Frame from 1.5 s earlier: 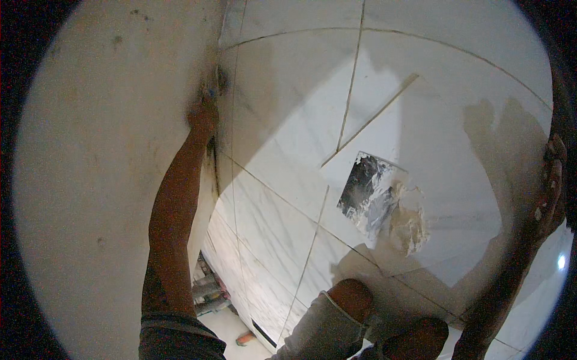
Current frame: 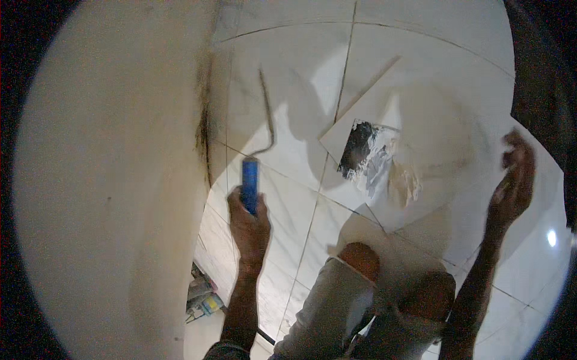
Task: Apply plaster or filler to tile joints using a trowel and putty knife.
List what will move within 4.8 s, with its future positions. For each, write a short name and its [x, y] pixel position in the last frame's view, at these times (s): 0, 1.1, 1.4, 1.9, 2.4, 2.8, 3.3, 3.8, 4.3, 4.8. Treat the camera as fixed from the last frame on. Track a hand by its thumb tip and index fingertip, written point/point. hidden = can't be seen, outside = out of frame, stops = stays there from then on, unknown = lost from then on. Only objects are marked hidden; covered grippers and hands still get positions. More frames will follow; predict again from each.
pointed trowel with blue handle: [271, 137] [472, 216] [466, 219] [417, 234] [413, 239] [442, 228] [415, 257] [406, 254] [394, 243] [354, 195]
rectangular metal putty scraper: [367, 155] [374, 160] [372, 157] [350, 144] [335, 133] [310, 115] [372, 155] [345, 102] [368, 151] [390, 133]
left hand: [261, 196]/[241, 188] [369, 201]/[330, 183] [349, 200]/[340, 190] [288, 181]/[313, 172] [277, 158]/[300, 150] [248, 140]/[269, 128] [343, 158]/[352, 146] [285, 99]/[306, 88] [344, 165]/[349, 158] [324, 298]/[316, 250]
right hand: [517, 156]/[511, 138] [420, 274]/[436, 255] [413, 278]/[435, 258] [381, 290]/[411, 272] [391, 288]/[412, 278] [394, 296]/[408, 282] [432, 318]/[407, 325] [444, 322]/[424, 321] [402, 314]/[395, 300] [317, 276]/[325, 255]

